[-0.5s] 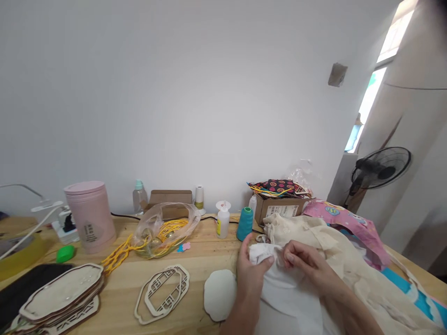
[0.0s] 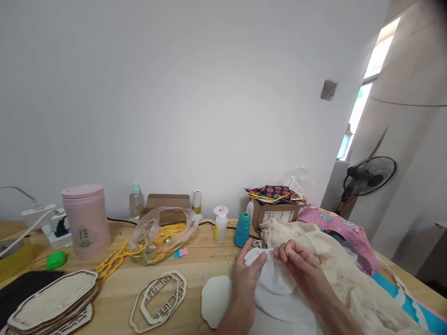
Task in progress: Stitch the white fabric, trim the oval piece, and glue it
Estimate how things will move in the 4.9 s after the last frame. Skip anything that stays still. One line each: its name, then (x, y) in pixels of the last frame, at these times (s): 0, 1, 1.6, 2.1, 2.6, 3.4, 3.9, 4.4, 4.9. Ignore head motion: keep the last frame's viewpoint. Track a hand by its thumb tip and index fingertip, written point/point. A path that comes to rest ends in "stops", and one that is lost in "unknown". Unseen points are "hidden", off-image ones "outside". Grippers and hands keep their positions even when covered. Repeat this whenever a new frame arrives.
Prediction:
white fabric: (277, 298) (282, 296) (277, 291) (279, 288) (284, 293) (281, 295) (281, 289) stops
left hand: (266, 250)/(251, 239) (260, 246)/(247, 235) (251, 250)/(246, 236) (240, 246)/(236, 234) (268, 255)/(243, 235) (268, 260)/(245, 234) (259, 257)/(238, 235) (265, 268)/(241, 231) (263, 276)/(239, 234)
right hand: (286, 249)/(285, 261) (286, 264)/(289, 270) (279, 247)/(283, 252) (357, 239)/(368, 245) (293, 254)/(290, 250) (268, 245)/(271, 256) (381, 225)/(392, 246) unknown

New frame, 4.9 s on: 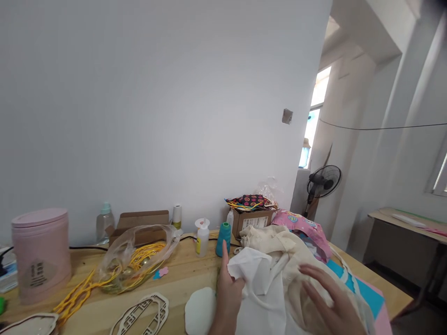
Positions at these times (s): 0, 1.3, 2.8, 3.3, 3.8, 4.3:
white fabric: (261, 290) (261, 303) stops
white scalloped oval piece: (201, 312) (201, 312) (201, 312) (204, 316) (205, 321) (205, 321)
left hand: (244, 279)/(221, 245) (217, 251)/(220, 235) (201, 276)/(198, 271) (197, 307)/(199, 291) (200, 329)/(196, 301) outside/(200, 294)
right hand: (307, 284)/(299, 272) (263, 254)/(258, 247) (224, 242)/(227, 253) (210, 291)/(212, 283) (215, 311)/(214, 293) (217, 289)/(218, 283)

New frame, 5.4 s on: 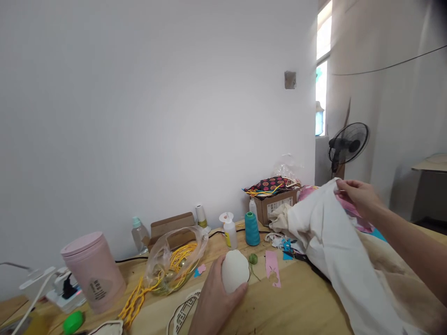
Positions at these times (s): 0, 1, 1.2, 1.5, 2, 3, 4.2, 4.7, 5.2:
white fabric: hidden (322, 219) (315, 228) (335, 238) stops
cream cloth: (398, 279) (373, 254) (368, 264) (371, 287) stops
white scalloped oval piece: (235, 272) (237, 275) (236, 273) (238, 276) (247, 298) (250, 300) (250, 300) (249, 298) (237, 284)
black scissors: (314, 268) (314, 268) (314, 268) (318, 266) (313, 261) (338, 253) hidden (276, 236) (263, 253)
left hand: (240, 282)/(224, 256) (242, 284)/(226, 257) (242, 285)/(226, 258) (244, 287)/(228, 258) (251, 318)/(238, 273) (284, 242)/(278, 253) (245, 265)/(247, 285) (256, 319)/(238, 270) (238, 302)/(222, 254)

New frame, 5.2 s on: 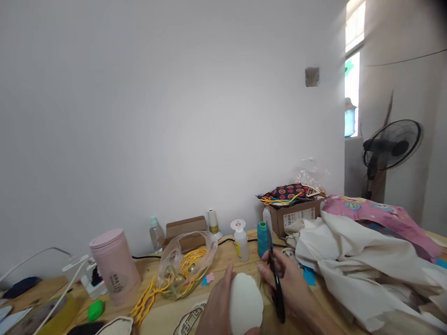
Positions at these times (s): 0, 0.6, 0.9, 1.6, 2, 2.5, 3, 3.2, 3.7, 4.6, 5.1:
white scalloped oval piece: (245, 303) (243, 272) (231, 279) (224, 276) (224, 276) (231, 282) (240, 293) (243, 291) (241, 292) (241, 284) (244, 283)
black scissors: (275, 274) (273, 273) (265, 272) (263, 276) (266, 276) (268, 277) (262, 285) (266, 277) (262, 284) (274, 283) (276, 280)
left hand: (246, 324)/(230, 266) (250, 273)/(242, 262) (236, 274)/(225, 264) (232, 272)/(222, 264) (226, 272)/(219, 260) (235, 278)/(228, 264) (245, 285)/(242, 275) (247, 285)/(243, 276) (247, 286)/(242, 279) (238, 289)/(246, 275) (236, 277)/(237, 262)
right hand: (257, 268)/(267, 261) (256, 271)/(261, 257) (255, 280)/(253, 261) (262, 278)/(261, 266) (261, 280)/(261, 268) (265, 274)/(263, 263) (263, 285)/(255, 272) (269, 280)/(259, 265) (267, 286)/(256, 271) (254, 278)/(253, 260) (259, 281)/(254, 262)

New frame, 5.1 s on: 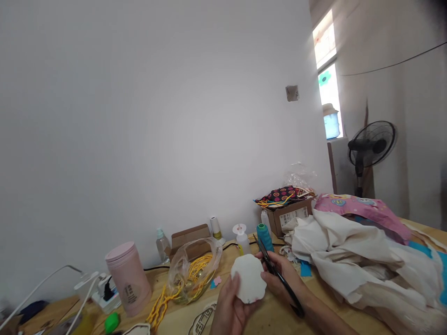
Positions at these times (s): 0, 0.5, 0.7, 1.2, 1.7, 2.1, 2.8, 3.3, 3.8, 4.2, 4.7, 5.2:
white scalloped oval piece: (249, 278) (233, 275) (235, 277) (234, 277) (234, 278) (230, 277) (231, 279) (231, 275) (226, 275) (230, 279) stops
left hand: (241, 273)/(241, 262) (236, 272)/(228, 259) (237, 272)/(230, 259) (238, 273)/(231, 260) (237, 274)/(232, 260) (232, 274)/(228, 261) (233, 276)/(228, 261) (233, 271)/(228, 257) (227, 271)/(223, 261) (232, 274)/(229, 266) (234, 277)/(231, 270) (234, 274)/(229, 263)
right hand: (261, 275)/(255, 260) (267, 276)/(259, 266) (269, 271)/(263, 261) (269, 274)/(261, 265) (274, 274)/(264, 263) (272, 269)/(263, 256) (274, 278)/(263, 266) (272, 273)/(260, 259) (274, 267)/(265, 253) (270, 278)/(261, 268) (272, 281)/(262, 270) (274, 277)/(264, 267)

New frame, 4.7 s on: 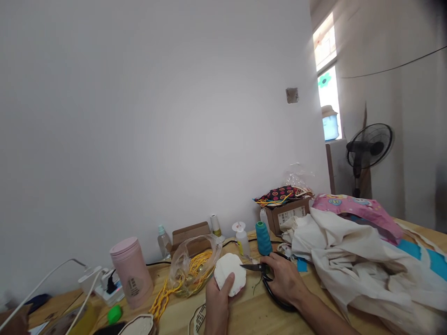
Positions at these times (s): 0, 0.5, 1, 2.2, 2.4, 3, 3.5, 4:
white scalloped oval piece: (230, 274) (230, 272) (232, 274) (245, 280) (240, 274) (256, 302) (241, 288) (239, 282)
left hand: (233, 270)/(230, 265) (233, 268)/(228, 258) (236, 270)/(231, 261) (243, 269)/(244, 261) (239, 267)/(241, 260) (254, 283)/(257, 276) (237, 271)/(237, 266) (234, 268)/(232, 256)
right hand: (269, 275)/(260, 265) (271, 271)/(261, 262) (270, 272)/(260, 263) (258, 269)/(251, 256) (257, 275)/(251, 260) (259, 273)/(253, 263) (266, 273)/(258, 262) (261, 274)/(256, 268)

